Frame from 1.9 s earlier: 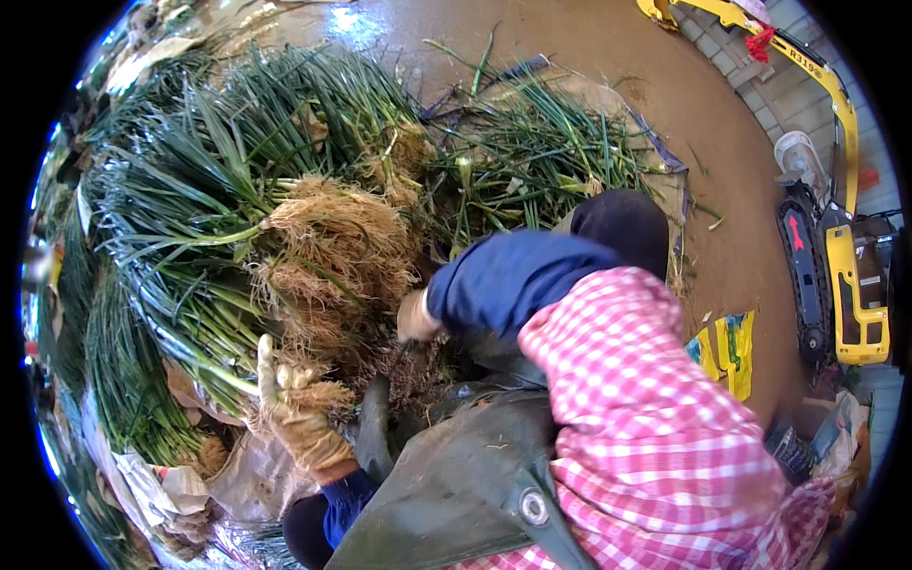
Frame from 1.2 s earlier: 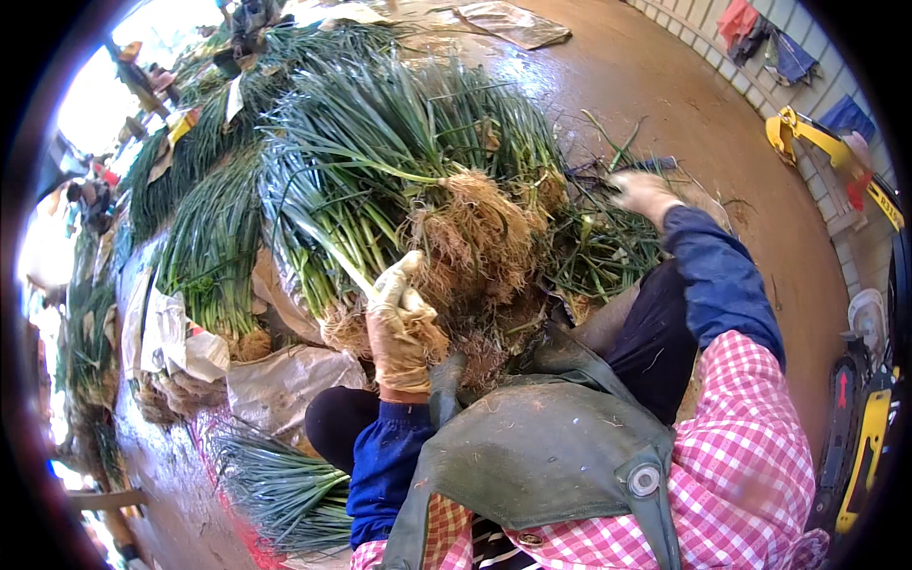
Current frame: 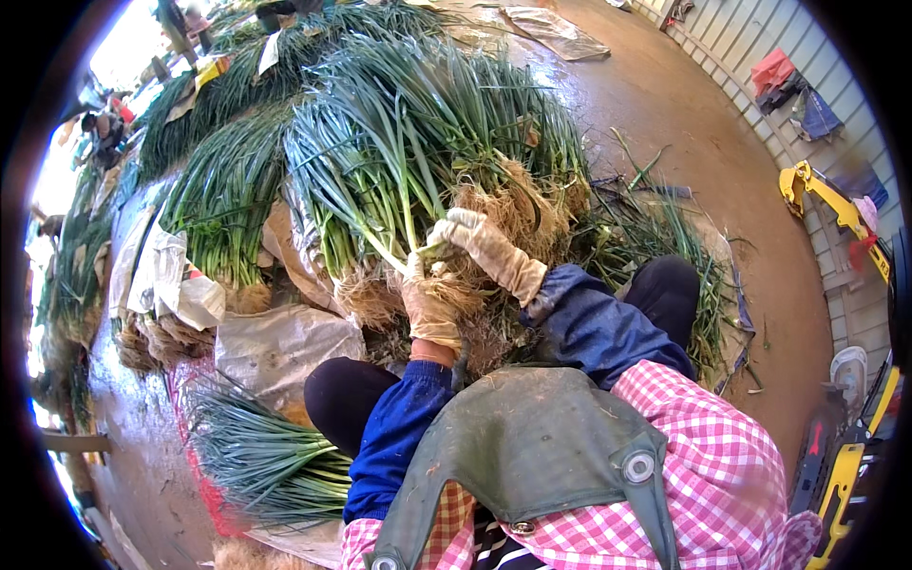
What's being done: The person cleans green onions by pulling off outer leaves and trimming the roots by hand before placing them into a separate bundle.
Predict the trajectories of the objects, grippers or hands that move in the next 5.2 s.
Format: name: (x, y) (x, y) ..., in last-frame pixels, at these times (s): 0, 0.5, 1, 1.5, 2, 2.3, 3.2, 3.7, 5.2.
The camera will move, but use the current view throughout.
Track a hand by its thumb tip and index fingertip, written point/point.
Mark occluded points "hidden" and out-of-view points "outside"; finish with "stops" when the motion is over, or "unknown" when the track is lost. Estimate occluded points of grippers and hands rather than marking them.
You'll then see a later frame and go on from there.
bunch of green onions: (395, 242) (394, 252) (382, 247) (391, 238) (400, 235) (395, 238) (398, 236) (402, 228) (347, 263)
loose green onion leaves: hidden hidden (459, 143) (467, 140) (431, 188) (464, 203) hidden hidden hidden
left hand: (414, 246)/(429, 239) (426, 255)/(438, 255) (435, 250)/(438, 241) (451, 238)/(451, 224) (445, 249)/(452, 244) (443, 242)/(459, 239) (443, 240)/(454, 234) (435, 234)/(444, 231) (402, 251)/(401, 241)
right hand: (441, 229)/(433, 236) (467, 245)/(467, 261) (467, 170)/(478, 153) (479, 140)/(470, 137) (435, 209)/(425, 207) (490, 221)/(476, 225) (439, 223)/(437, 222) (435, 211)/(448, 206) (538, 238)/(524, 244)

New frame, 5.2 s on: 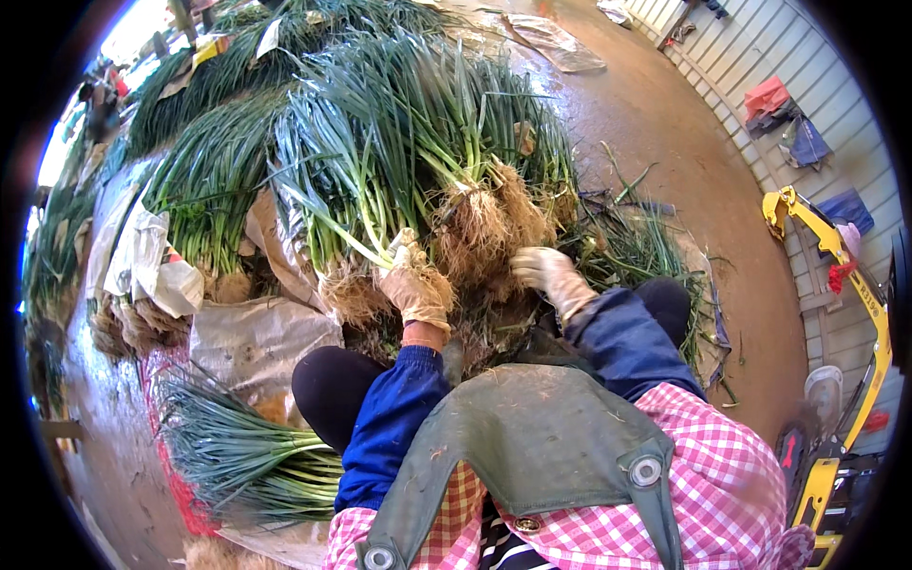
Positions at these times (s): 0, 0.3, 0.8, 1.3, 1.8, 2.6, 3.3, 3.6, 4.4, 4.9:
bunch of green onions: (363, 239) (396, 224) (385, 230) (392, 224) (417, 214) (404, 207) (401, 208) (415, 203) (408, 216) (407, 217)
left hand: (423, 235)/(423, 224) (426, 234)/(422, 221) (430, 240)/(425, 224) (443, 233)/(438, 219) (461, 233)/(463, 229) (460, 219)/(469, 224) (457, 229)/(458, 231) (460, 236)/(459, 231) (462, 222)/(469, 219) (450, 227)/(461, 215)
right hand: (558, 240)/(543, 244) (443, 196)/(460, 197) (439, 157)/(442, 159) (453, 182)/(451, 192) (463, 251)/(482, 263) (547, 226)/(545, 216) (526, 302)/(521, 301) (491, 166)/(496, 157) (451, 192)/(460, 187) (453, 177)/(465, 184)

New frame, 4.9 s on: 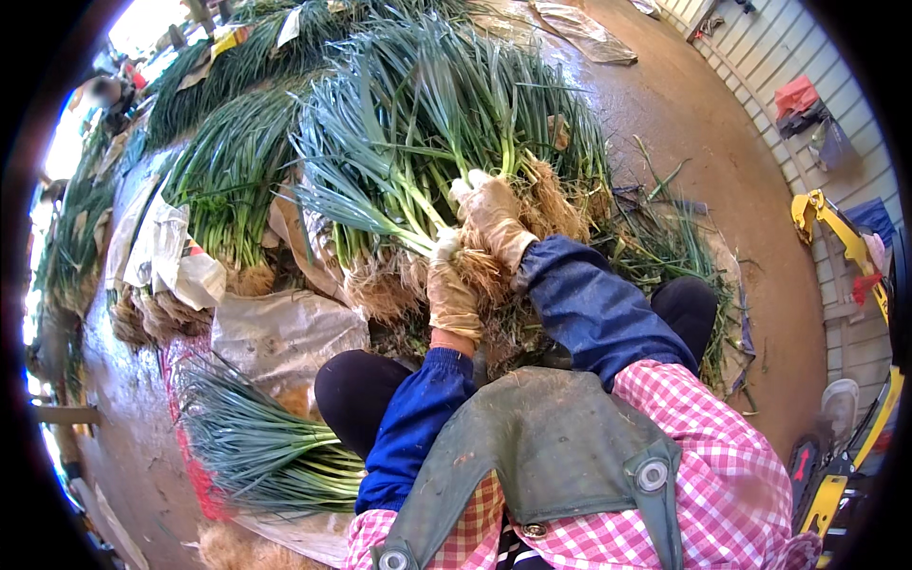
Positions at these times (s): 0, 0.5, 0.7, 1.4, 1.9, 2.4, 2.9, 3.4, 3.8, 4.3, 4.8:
bunch of green onions: (408, 228) (402, 225) (410, 225) (415, 230) (412, 228) (408, 232) (408, 227) (401, 230) (386, 238) (405, 223) (405, 230)
single green onion: hidden (476, 127) (476, 127) (447, 175) (444, 179) (433, 192) (428, 191) hidden hidden hidden hidden
long green onion leaf: hidden hidden hidden hidden hidden hidden hidden (437, 217) (467, 225) hidden hidden
left hand: (452, 237)/(463, 224) (456, 239)/(469, 233) (463, 238)/(473, 233) (478, 237)/(479, 228) (469, 244)/(455, 234) (462, 245)/(442, 234) (440, 253)/(448, 244) (441, 246)/(456, 237) (438, 243)/(446, 236) (465, 240)/(471, 227) (464, 246)/(470, 240)
right hand: (454, 183)/(466, 190) (483, 157)/(494, 151) (478, 139)/(488, 115) (483, 194)/(477, 213) (490, 198)/(479, 205) (457, 243)/(457, 239) (457, 230)/(436, 228) (450, 254)/(441, 247) (534, 256)/(525, 261) (524, 224)/(536, 226) (487, 225)/(487, 227)

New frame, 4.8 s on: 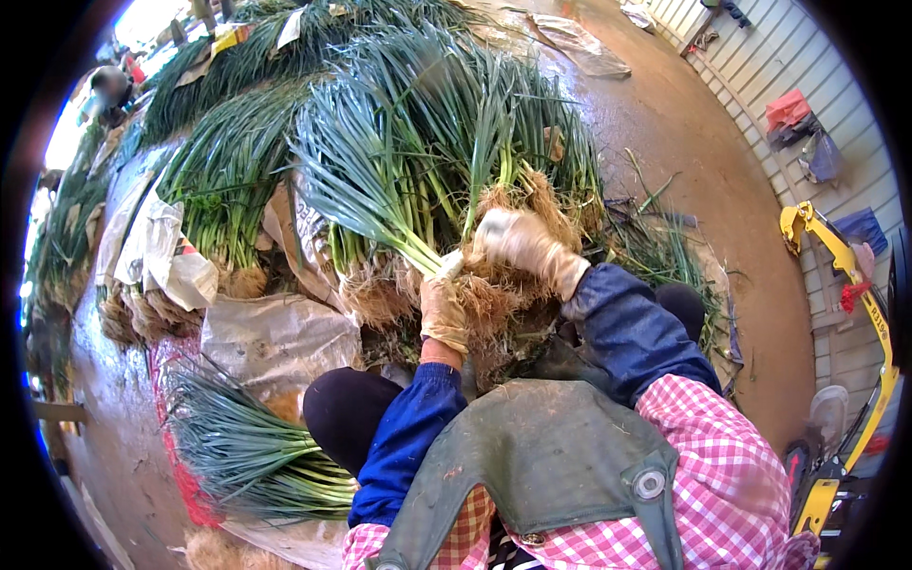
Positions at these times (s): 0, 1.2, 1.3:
right hand: (483, 234)/(483, 235) (471, 227)/(456, 229) (462, 232)/(448, 235)

